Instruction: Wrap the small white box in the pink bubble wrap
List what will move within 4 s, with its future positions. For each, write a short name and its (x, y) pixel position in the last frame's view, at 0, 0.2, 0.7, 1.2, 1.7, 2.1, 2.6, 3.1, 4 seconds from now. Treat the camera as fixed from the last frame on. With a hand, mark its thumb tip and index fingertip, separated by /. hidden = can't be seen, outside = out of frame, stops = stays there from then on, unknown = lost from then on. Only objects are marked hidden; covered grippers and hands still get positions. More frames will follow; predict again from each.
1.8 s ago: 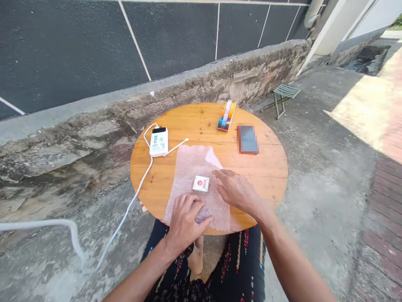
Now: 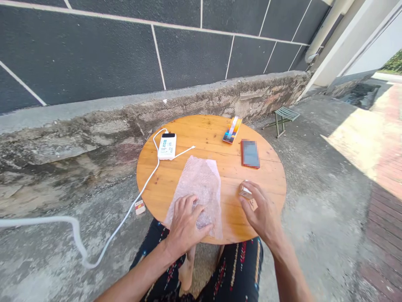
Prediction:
pink bubble wrap sheet: (198, 197) (196, 196) (201, 194) (204, 192) (205, 192) (204, 194) (203, 192) stops
left hand: (208, 224)/(205, 213) (208, 222)/(207, 204) (201, 215)/(205, 205) (200, 195)/(202, 177) (211, 185)/(215, 179) (200, 182)/(205, 173) (199, 182)/(203, 176) (194, 187)/(200, 179) (181, 214)/(191, 209)
right hand: (243, 198)/(240, 184) (204, 206)/(192, 197) (217, 207)/(217, 185) (223, 198)/(223, 173) (226, 196)/(227, 176) (229, 196)/(228, 177) (226, 166)/(228, 159) (220, 192)/(218, 187) (247, 205)/(243, 197)

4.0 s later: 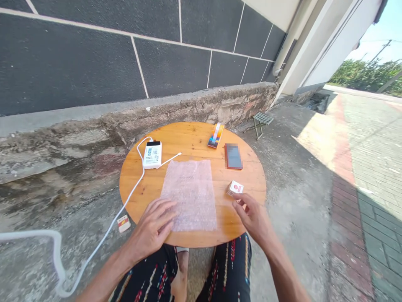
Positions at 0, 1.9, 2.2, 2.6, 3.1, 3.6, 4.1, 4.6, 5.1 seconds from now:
small white box with red logo: (235, 189) (235, 189) (235, 189) (235, 189) (235, 189) (235, 189) (224, 195) (214, 201) (203, 207)
pink bubble wrap sheet: (190, 195) (176, 200) (184, 196) (192, 186) (187, 185) (188, 191) (195, 187) (190, 192) (182, 195)
left hand: (171, 222)/(181, 216) (181, 206)/(180, 210) (186, 194)/(183, 194) (198, 193)/(200, 177) (197, 189)/(197, 181) (193, 178)/(190, 178) (194, 185)/(191, 173) (196, 204)/(198, 187) (199, 205)/(199, 195)
right hand: (233, 204)/(229, 197) (198, 186)/(195, 188) (211, 181)/(208, 184) (219, 192)/(213, 189) (205, 183)/(198, 179) (203, 199)/(202, 206) (211, 175)/(209, 161) (219, 188)/(215, 174) (212, 212)/(201, 190)

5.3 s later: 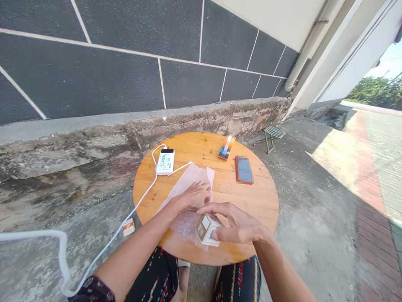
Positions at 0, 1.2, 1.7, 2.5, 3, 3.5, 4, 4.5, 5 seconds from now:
small white box with red logo: (209, 230) (208, 196) (202, 198) (195, 201) stops
pink bubble wrap sheet: (190, 206) (186, 210) (194, 209) (193, 216) (193, 217) (193, 216) (194, 216) (199, 202) (200, 209)
left hand: (210, 211)/(206, 207) (198, 229)/(202, 213) (193, 226)/(194, 211) (192, 225)/(189, 197) (189, 227)/(190, 201) (176, 235)/(185, 227) (176, 229)/(181, 231) (192, 197)/(195, 200) (180, 217)/(191, 208)
right hand: (212, 237)/(199, 216) (210, 198)/(205, 184) (204, 203)/(200, 186) (192, 210)/(196, 205) (193, 211)/(198, 207) (194, 207)/(197, 201) (200, 208)/(202, 198) (204, 199)/(199, 201) (203, 208)/(199, 200)

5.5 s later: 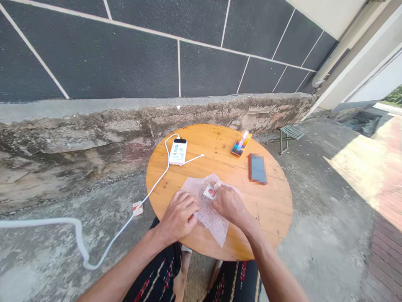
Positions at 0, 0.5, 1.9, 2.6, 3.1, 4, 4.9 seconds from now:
pink bubble wrap sheet: (208, 204) (216, 184) (210, 186) (209, 189) (212, 191) (209, 191) (208, 189)
left hand: (194, 212)/(198, 214) (208, 191)/(210, 192) (209, 192)/(208, 193) (207, 192)/(211, 195) (204, 203)/(206, 205) (207, 197)/(209, 198) (207, 197)/(208, 199)
right hand: (215, 200)/(212, 189) (221, 201)/(221, 187) (226, 197)/(226, 183) (226, 198)/(224, 190) (223, 198)/(218, 190) (224, 198)/(219, 189) (228, 211)/(220, 204)

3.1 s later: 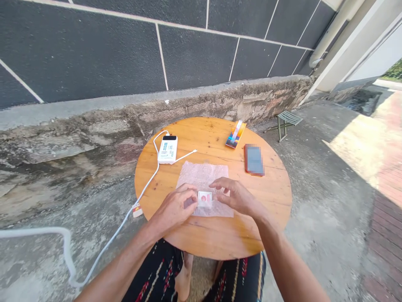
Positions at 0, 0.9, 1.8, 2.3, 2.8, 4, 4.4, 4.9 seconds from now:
small white box with red logo: (205, 200) (205, 200) (205, 200) (196, 202) (196, 205) (194, 214) hidden hidden
pink bubble wrap sheet: (203, 190) (200, 189) (199, 188) (193, 190) stops
left hand: (195, 203)/(197, 206) (198, 196)/(201, 198) (199, 197)/(200, 198) (179, 198)/(180, 194) (176, 212)/(174, 211) (179, 205)/(173, 202) (182, 205)/(183, 206) (189, 204)/(188, 203)
right hand: (216, 196)/(210, 188) (216, 196)/(211, 186) (221, 210)/(212, 203) (206, 207)/(201, 203) (206, 206)/(199, 202) (201, 216)/(195, 206) (199, 215)/(192, 204) (199, 215)/(193, 203)

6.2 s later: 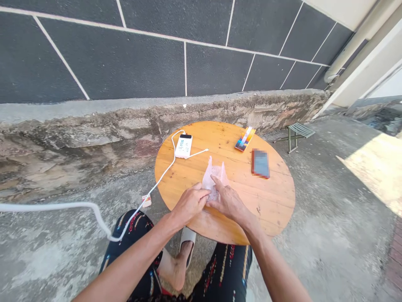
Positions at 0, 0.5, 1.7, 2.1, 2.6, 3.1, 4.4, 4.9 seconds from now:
pink bubble wrap sheet: (214, 181) (218, 188) (217, 189) (220, 188) (219, 186) (218, 183) (209, 180) (212, 181)
left hand: (207, 196)/(211, 201) (210, 200)/(211, 203) (210, 198)/(213, 202) (210, 199)/(214, 202) (211, 199)/(216, 200) (215, 203)/(215, 205) (206, 196)/(214, 186) (206, 197)/(215, 186)
right hand: (209, 203)/(211, 177) (228, 201)/(229, 186) (234, 202)/(232, 199) (224, 193)/(225, 199) (229, 200)/(232, 205) (226, 191)/(230, 191) (225, 188)/(220, 176) (218, 203)/(213, 199)

